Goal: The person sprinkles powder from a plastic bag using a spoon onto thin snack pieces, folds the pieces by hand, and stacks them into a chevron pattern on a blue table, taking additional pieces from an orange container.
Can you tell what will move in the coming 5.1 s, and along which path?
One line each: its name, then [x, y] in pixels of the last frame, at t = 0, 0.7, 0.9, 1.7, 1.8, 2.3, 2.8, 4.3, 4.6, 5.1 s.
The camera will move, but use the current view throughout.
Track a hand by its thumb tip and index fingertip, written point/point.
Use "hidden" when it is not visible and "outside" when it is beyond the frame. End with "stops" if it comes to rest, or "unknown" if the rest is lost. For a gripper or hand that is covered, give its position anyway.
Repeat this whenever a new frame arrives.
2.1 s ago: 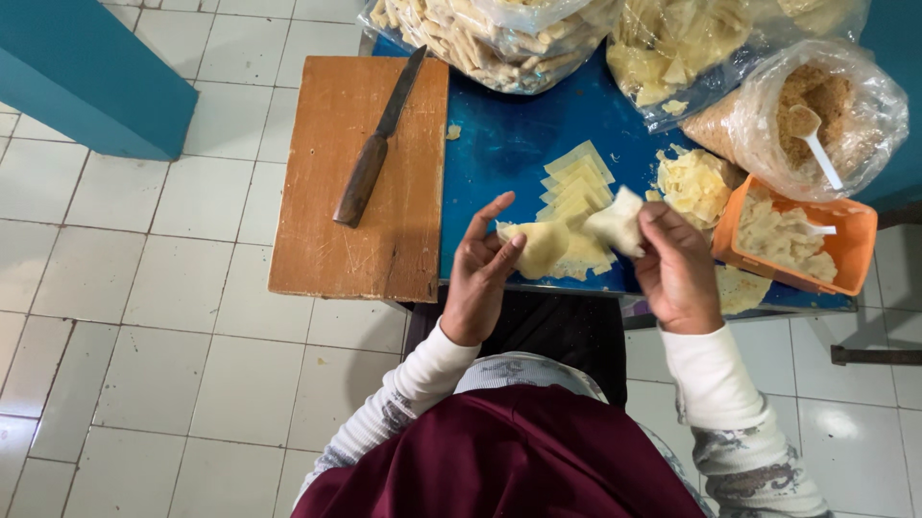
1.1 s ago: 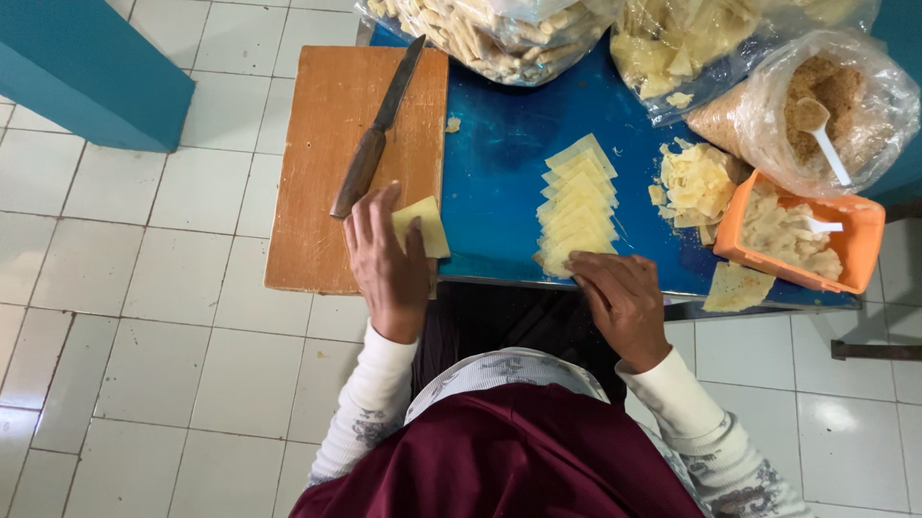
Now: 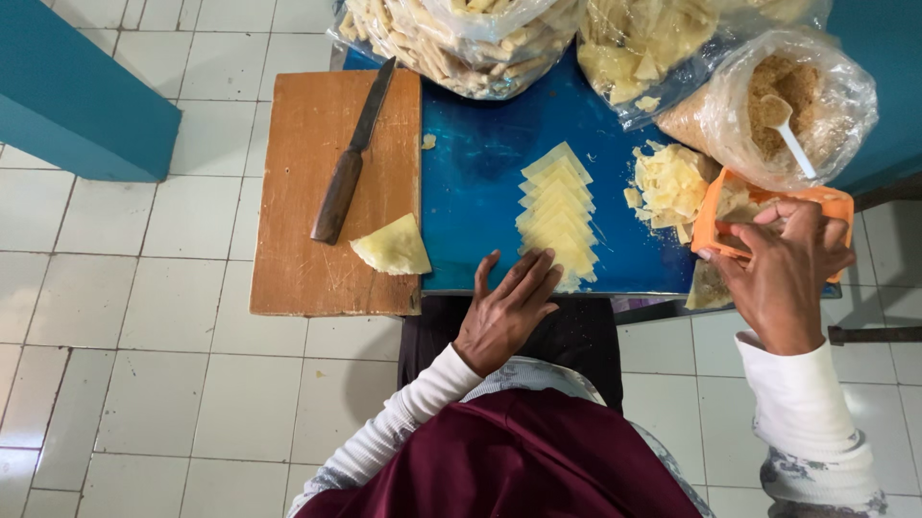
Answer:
left hand: [554, 309]/[557, 268] [555, 308]/[557, 258] [555, 300]/[551, 251] [560, 294]/[551, 255] [561, 292]/[551, 260] [565, 294]/[550, 266] [567, 286]/[550, 259] [568, 230]/[548, 186] stops
right hand: [702, 260]/[732, 246] [679, 262]/[672, 232] [626, 263]/[589, 236] [629, 255]/[565, 239] [628, 246]/[567, 228] [645, 221]/[592, 196] [628, 212]/[580, 180] [633, 189]/[574, 167] [626, 175]/[564, 150] [611, 172]/[563, 147]

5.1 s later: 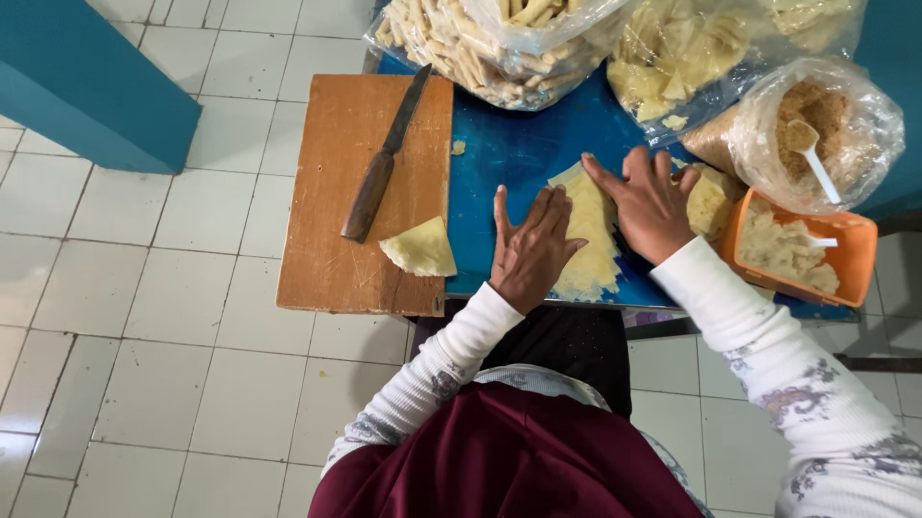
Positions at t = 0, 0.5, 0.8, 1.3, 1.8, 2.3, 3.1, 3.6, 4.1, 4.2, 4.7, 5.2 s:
white plastic powder spoon: [814, 160] [810, 159] [812, 155] [809, 161] [659, 258] [611, 287] [819, 136] [791, 169] stops
left hand: [584, 241]/[565, 199] [568, 224]/[564, 201] [560, 230]/[557, 201] [558, 285]/[534, 269] [557, 286]/[535, 273] [559, 284]/[551, 282] [566, 304]/[565, 276] [564, 290]/[566, 275] [567, 286]/[570, 272] [566, 285]/[570, 271] [567, 284]/[570, 272] [570, 293]/[572, 276]
right hand: [630, 187]/[584, 160] [828, 187]/[850, 187] [835, 188]/[833, 183] [835, 185]/[835, 177] [698, 280]/[692, 268] [643, 307]/[643, 297] [847, 173]/[843, 156] [611, 296]/[620, 284] [615, 287]/[619, 278] [609, 290]/[618, 280] [605, 285]/[601, 272] [588, 279]/[587, 270]

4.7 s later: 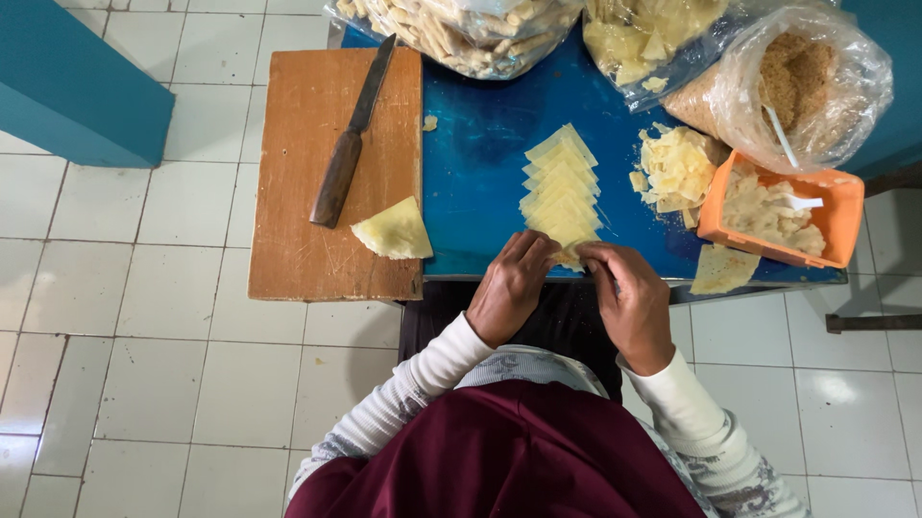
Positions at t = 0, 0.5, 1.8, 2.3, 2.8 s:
single thin pastry sheet: [566, 246] [565, 244] [563, 249] [561, 246] [567, 214]
left hand: [553, 260]/[556, 248] [556, 269]/[557, 252] [556, 242]/[553, 238] [562, 247]/[557, 233] [559, 279]/[563, 241]
right hand: [592, 259]/[587, 247] [575, 255]/[573, 245] [568, 251]/[569, 238] [576, 260]/[567, 232] [602, 214]/[571, 174]

